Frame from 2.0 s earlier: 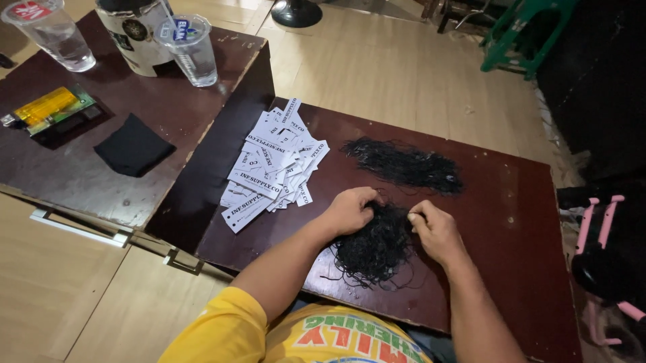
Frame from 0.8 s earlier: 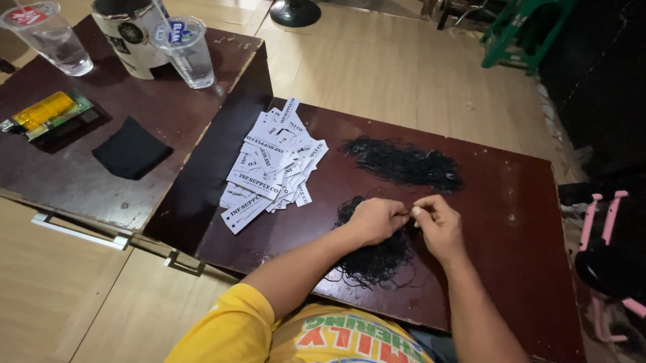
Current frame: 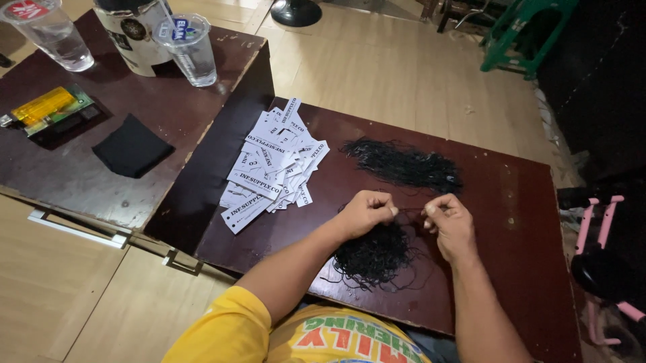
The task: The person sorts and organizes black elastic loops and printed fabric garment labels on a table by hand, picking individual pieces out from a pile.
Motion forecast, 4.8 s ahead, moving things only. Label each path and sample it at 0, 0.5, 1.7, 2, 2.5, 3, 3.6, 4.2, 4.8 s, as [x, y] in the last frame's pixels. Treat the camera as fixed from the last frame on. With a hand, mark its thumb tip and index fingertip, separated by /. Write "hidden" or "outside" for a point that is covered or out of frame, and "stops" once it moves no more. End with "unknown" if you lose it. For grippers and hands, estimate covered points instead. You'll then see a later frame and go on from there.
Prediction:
thin black elastic loop: [409, 210] [407, 210] [402, 187] [413, 190] [405, 189] [395, 187] [390, 187] [393, 188] [397, 189]
left hand: [395, 213]/[393, 218] [392, 205]/[389, 206] [364, 173]/[363, 172] [381, 195]/[377, 195] [369, 183]/[368, 183] [356, 184]/[349, 181] [351, 182]/[350, 180] [368, 197]/[363, 190] [369, 194]/[362, 188]
right hand: [427, 207]/[429, 206] [425, 206]/[423, 205] [451, 201]/[450, 195] [448, 204]/[446, 197] [446, 204]/[444, 199] [436, 208]/[438, 204] [435, 207]/[427, 197] [424, 206]/[422, 198] [431, 203]/[432, 195]

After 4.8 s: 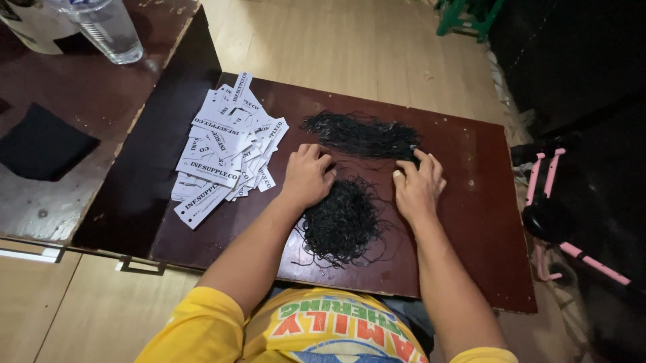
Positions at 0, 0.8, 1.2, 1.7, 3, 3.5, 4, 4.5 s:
thin black elastic loop: hidden hidden hidden hidden [368, 189] [373, 202] [377, 198] [372, 195]
left hand: [335, 172]/[328, 166] [315, 156]/[318, 148] [309, 160]/[309, 156] [317, 169]/[313, 163] [352, 189]/[350, 175] [349, 194]/[339, 182] [373, 201]/[374, 173] [366, 214]/[366, 191]
right hand: [397, 174]/[398, 166] [420, 177]/[416, 169] [412, 182]/[404, 177] [411, 183]/[403, 176] [377, 193]/[372, 189] [381, 206]/[379, 200] [378, 206]/[388, 201] [377, 205]/[380, 199]

